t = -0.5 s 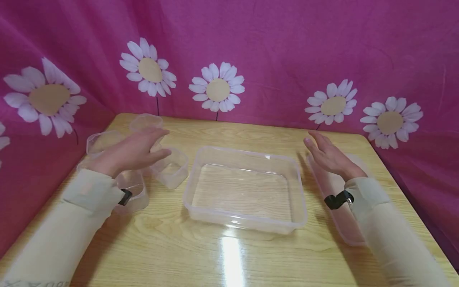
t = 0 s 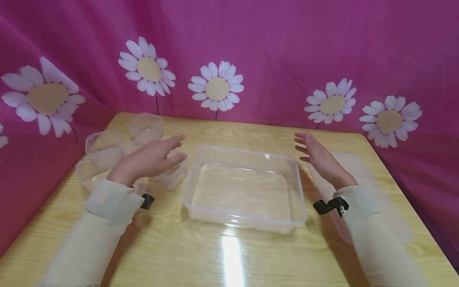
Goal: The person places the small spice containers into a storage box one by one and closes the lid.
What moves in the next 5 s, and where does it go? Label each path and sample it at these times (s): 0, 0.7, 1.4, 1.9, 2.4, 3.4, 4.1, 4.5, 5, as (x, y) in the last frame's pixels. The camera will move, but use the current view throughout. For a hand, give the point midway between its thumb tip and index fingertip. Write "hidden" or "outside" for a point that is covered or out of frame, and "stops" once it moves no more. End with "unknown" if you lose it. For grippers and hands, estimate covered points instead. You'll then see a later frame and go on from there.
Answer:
small clear plastic spice container: (172, 171) (172, 171) (171, 165) (170, 165) (172, 160) (202, 150) (254, 170) (272, 186) (281, 196)
left hand: (191, 147) (190, 160) (182, 170) (178, 176) (179, 165) (212, 162) (251, 185) (266, 198) (274, 207)
right hand: (299, 135) (285, 145) (279, 157) stops

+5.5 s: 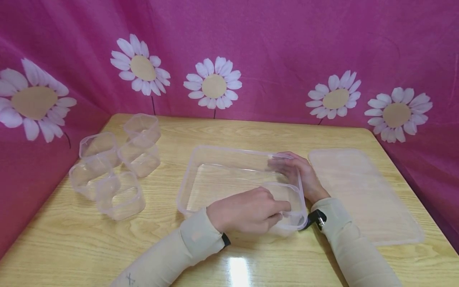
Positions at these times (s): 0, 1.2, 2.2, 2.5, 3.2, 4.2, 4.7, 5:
left hand: (280, 213) (284, 224) (281, 223) (287, 221) (257, 190) (182, 163) (163, 167) (157, 175)

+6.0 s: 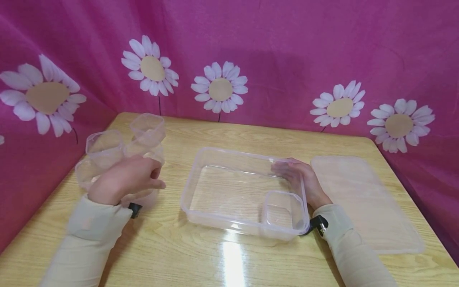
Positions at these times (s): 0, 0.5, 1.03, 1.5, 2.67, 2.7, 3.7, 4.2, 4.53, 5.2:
small clear plastic spice container: (138, 191) (149, 187) (153, 185) (171, 180) (167, 157) (167, 156) (213, 158) (238, 181) (242, 195) (246, 198)
left hand: (165, 183) (172, 185) (174, 190) (184, 192) (174, 173) (174, 172) (215, 178) (237, 198) (243, 204) (247, 207)

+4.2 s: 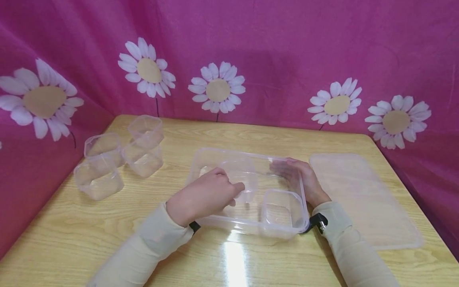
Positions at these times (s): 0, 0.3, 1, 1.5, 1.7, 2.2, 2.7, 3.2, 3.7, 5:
small clear plastic spice container: (237, 181) (241, 194) (244, 198) (244, 200) (244, 202) (243, 207) stops
left hand: (236, 198) (242, 203) (246, 206) (244, 208) (243, 209) (246, 225) (246, 226) (248, 225) (252, 225) (234, 183)

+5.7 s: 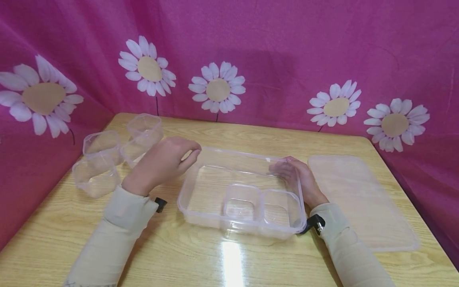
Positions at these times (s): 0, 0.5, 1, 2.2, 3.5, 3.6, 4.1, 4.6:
small clear plastic spice container: (141, 155) (141, 155) (141, 155) (142, 155) (147, 150) (150, 149) (163, 144) (178, 147)
left hand: (203, 153) (172, 142) (163, 149) (161, 158) (163, 158) (165, 157) (179, 158) (192, 164)

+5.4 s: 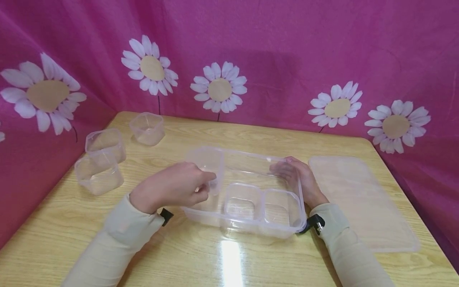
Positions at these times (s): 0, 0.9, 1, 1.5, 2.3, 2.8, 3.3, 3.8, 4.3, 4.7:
small clear plastic spice container: (204, 169) (206, 189) (206, 190) (205, 199) stops
left hand: (208, 187) (207, 199) (207, 200) (209, 208) (214, 215) (215, 215) (224, 211) (217, 188) (197, 165) (174, 154)

